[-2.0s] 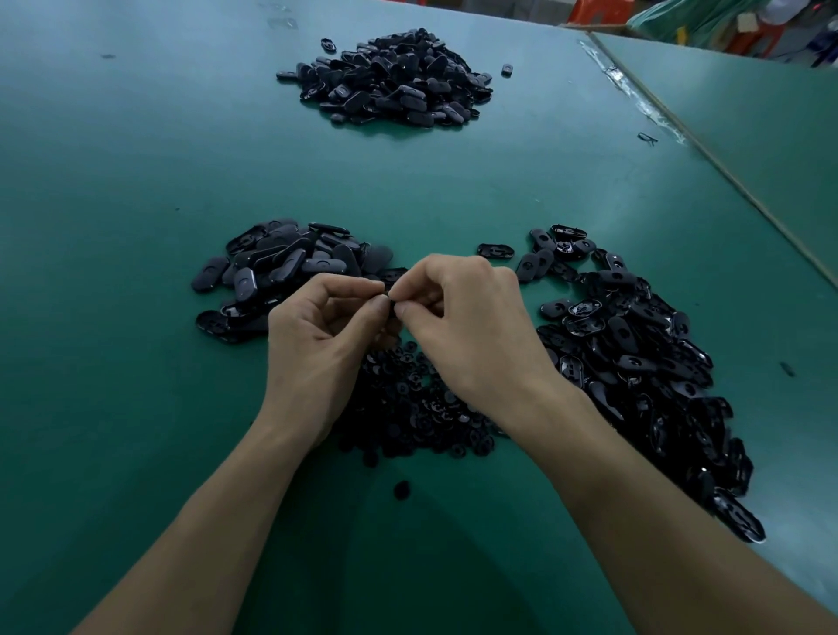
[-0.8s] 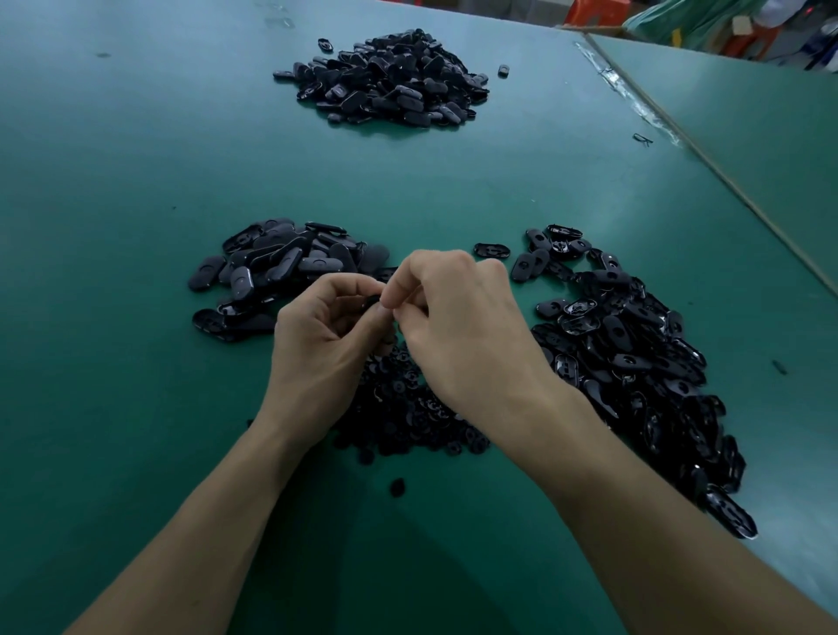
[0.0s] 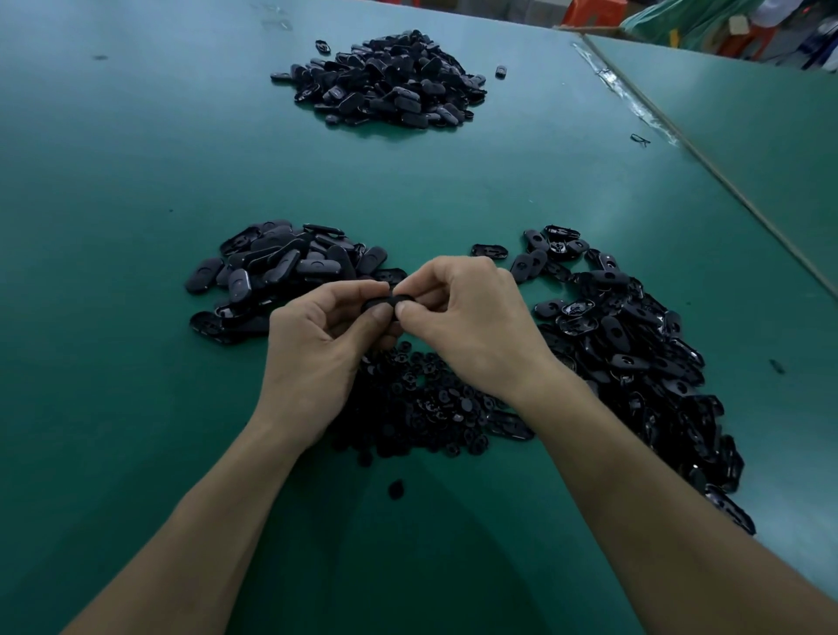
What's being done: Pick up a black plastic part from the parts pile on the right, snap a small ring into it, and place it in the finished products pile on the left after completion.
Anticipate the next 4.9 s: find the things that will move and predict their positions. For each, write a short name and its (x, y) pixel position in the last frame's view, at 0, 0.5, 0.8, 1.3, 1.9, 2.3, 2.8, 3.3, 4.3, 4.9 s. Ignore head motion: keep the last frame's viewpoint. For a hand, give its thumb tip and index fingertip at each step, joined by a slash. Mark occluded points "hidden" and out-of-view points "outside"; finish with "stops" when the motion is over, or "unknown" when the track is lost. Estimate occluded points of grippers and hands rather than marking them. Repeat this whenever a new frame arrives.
black oval plastic part: (389, 302) (390, 304) (393, 314) (374, 292) (403, 303) (355, 283) (328, 250) (331, 269) hidden hidden
left hand: (391, 309)/(390, 291) (392, 312)/(392, 288) (395, 318)/(398, 304) (366, 293)/(371, 275) (384, 303)/(396, 287) (341, 281)/(335, 270) (309, 250)/(292, 247) (316, 262)/(316, 259) (400, 308)/(386, 364) (386, 289)/(387, 356)
right hand: (403, 304)/(395, 295) (405, 308)/(399, 300) (407, 319)/(402, 308) (426, 326)/(418, 298) (424, 341)/(424, 349) (414, 345)/(418, 357) (419, 338)/(418, 357) (415, 342)/(417, 365) (515, 264)/(513, 243) (495, 255)/(503, 236)

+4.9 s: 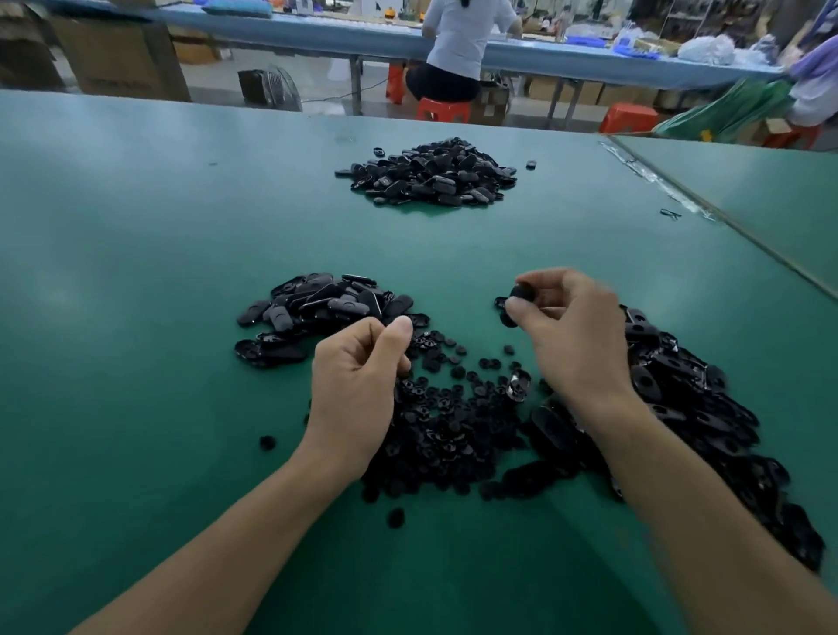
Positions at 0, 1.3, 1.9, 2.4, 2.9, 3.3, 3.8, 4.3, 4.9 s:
black oval plastic part: (521, 296) (444, 353) (434, 340) (434, 341) (438, 343) (445, 347) stops
left hand: (402, 317)/(397, 375) (421, 338)/(430, 333) (414, 334)/(416, 333) (414, 334)/(418, 331) (426, 343)/(432, 337) (431, 345)/(438, 339) (442, 360)/(455, 349) (445, 364)/(460, 350) (450, 354)/(455, 347)
right hand: (510, 297)/(516, 278) (451, 366)/(453, 359) (411, 405)/(429, 407) (441, 365)/(436, 384) (453, 356)/(442, 351) (455, 356)/(457, 354) (452, 360)/(453, 365) (450, 361)/(448, 363) (460, 352)/(452, 332)

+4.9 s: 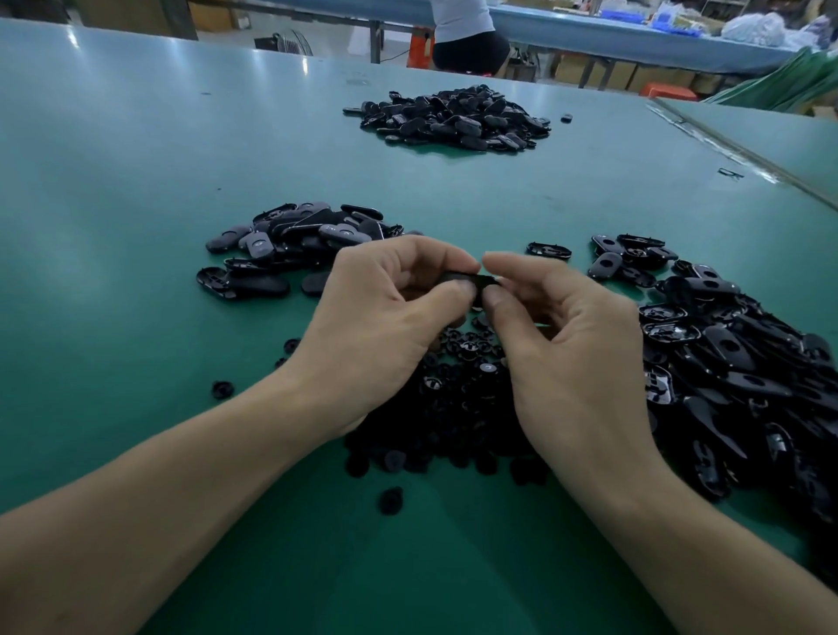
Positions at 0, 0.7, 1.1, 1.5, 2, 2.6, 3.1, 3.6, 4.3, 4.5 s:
black oval plastic part: (471, 283) (476, 286) (472, 281) (477, 288) (473, 289) (451, 230) (423, 202) (402, 207) (376, 228) (376, 228)
left hand: (471, 288)/(481, 274) (478, 298)/(479, 265) (473, 293)/(473, 263) (478, 300)/(479, 267) (475, 300)/(473, 278) (446, 227)/(435, 210) (423, 212)/(422, 186) (392, 204)/(387, 190) (353, 213)/(325, 143) (405, 227)/(408, 209)
right hand: (486, 285)/(477, 255) (481, 290)/(483, 292) (478, 289)/(478, 288) (483, 291)/(485, 293) (483, 293)/(479, 295) (532, 255)/(503, 268) (511, 248)/(478, 320) (525, 299)/(528, 327) (593, 403)/(565, 354) (614, 387)/(570, 355)

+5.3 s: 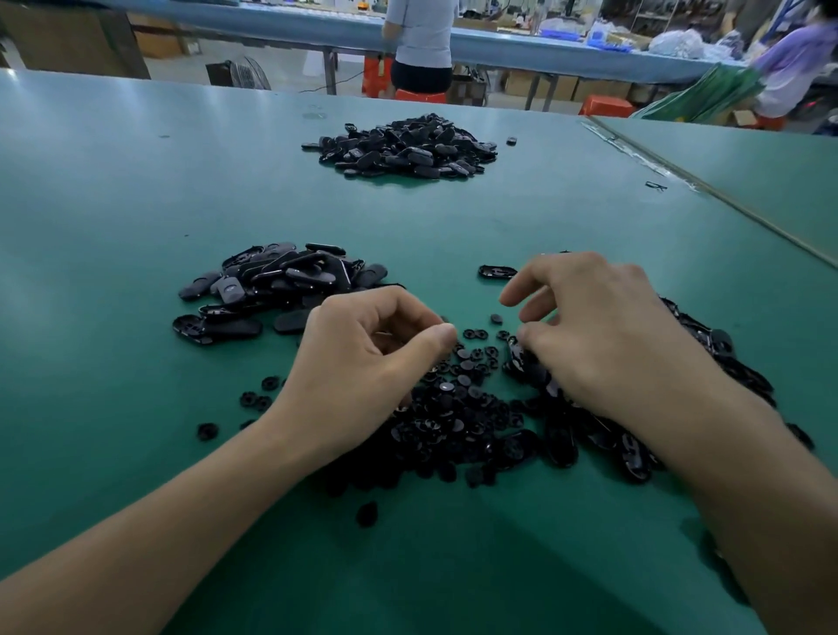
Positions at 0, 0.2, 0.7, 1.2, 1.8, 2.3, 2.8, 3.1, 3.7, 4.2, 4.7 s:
black oval plastic part: (522, 356) (514, 341) (456, 328) (430, 320) (423, 309) (409, 289) (408, 285) (407, 286) (414, 293) (419, 308) (421, 308)
left hand: (452, 329)/(444, 344) (455, 335)/(446, 338) (466, 344)/(454, 308) (425, 293)/(413, 308) (416, 296)/(414, 285) (419, 296)/(420, 285) (404, 299)/(413, 268) (402, 299)/(406, 271) (412, 309)/(410, 289) (430, 322)/(436, 301) (430, 323)/(434, 302)
right hand: (527, 325)/(493, 300) (536, 319)/(485, 290) (448, 305)/(436, 280) (430, 326)/(434, 322) (432, 318)/(443, 321) (421, 364)/(430, 349) (431, 354)/(428, 337) (426, 335)/(436, 356) (438, 307)/(427, 294) (437, 304)/(421, 291) (440, 310)/(424, 307)

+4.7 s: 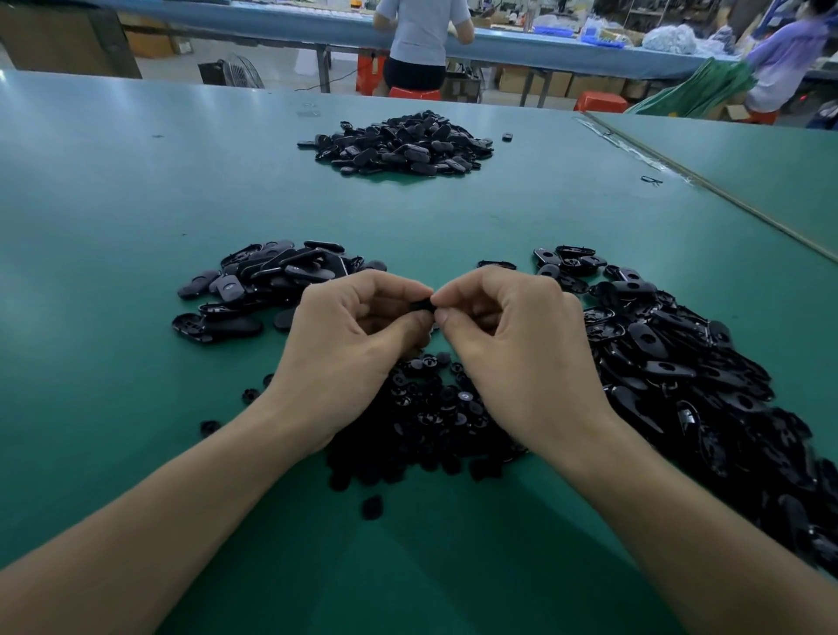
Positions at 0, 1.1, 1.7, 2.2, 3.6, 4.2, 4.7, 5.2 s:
black oval plastic part: (423, 305) (425, 302) (427, 307) (425, 308) (301, 262) stops
black oval plastic part: hidden hidden hidden hidden (443, 300) (428, 295) (416, 282) (415, 282)
left hand: (432, 320)/(437, 299) (432, 311)/(436, 298) (433, 324)/(434, 296) (428, 315)/(426, 297) (431, 285)/(431, 290) (424, 298)/(417, 279) (398, 282)/(401, 271) (394, 284)/(400, 275)
right hand: (442, 307)/(426, 304) (439, 307)/(428, 286) (437, 313)/(440, 308) (451, 301)/(440, 294) (431, 301)/(427, 306) (441, 298)/(445, 278) (446, 313)/(442, 313) (429, 346)/(433, 349)

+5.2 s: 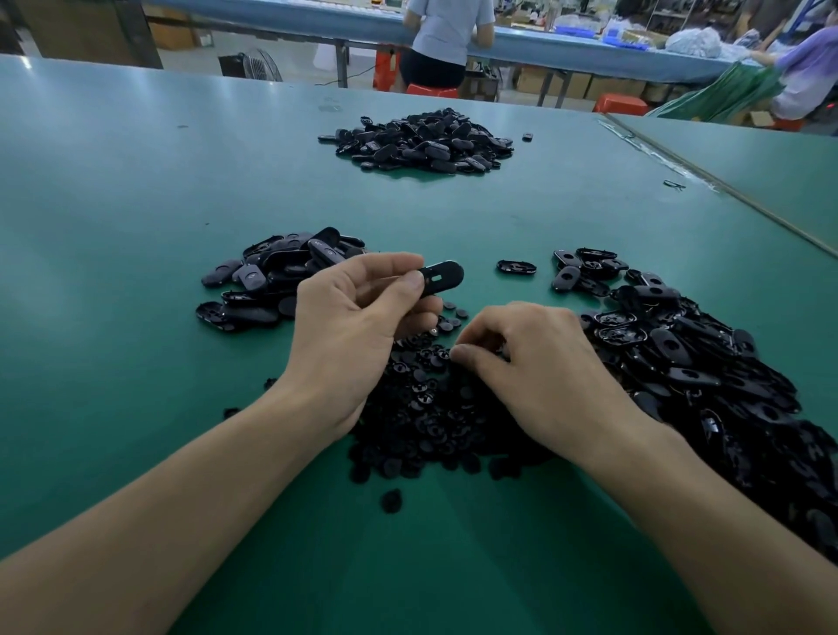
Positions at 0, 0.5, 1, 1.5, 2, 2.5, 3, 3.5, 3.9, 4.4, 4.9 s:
black oval plastic part: (437, 278) (436, 283) (446, 293) (444, 299) (448, 302) (450, 294) (450, 292) (450, 297) (450, 287) (444, 292) (453, 300)
left hand: (416, 279)/(423, 270) (423, 286)/(418, 258) (436, 298)/(439, 279) (453, 313)/(449, 291) (457, 319)/(457, 297) (440, 304)/(440, 282) (449, 310)/(445, 284) (458, 315)/(454, 288) (445, 300)/(448, 285) (447, 301)/(453, 287) (458, 313)/(452, 290)
right hand: (448, 342)/(452, 346) (467, 299)/(462, 313) (458, 308)/(454, 314) (463, 305)/(448, 292) (461, 308)/(454, 304) (470, 289)/(459, 280) (461, 297)/(467, 291) (466, 303)/(467, 299) (455, 307)/(445, 295) (459, 302)/(451, 269) (463, 307)/(473, 301)

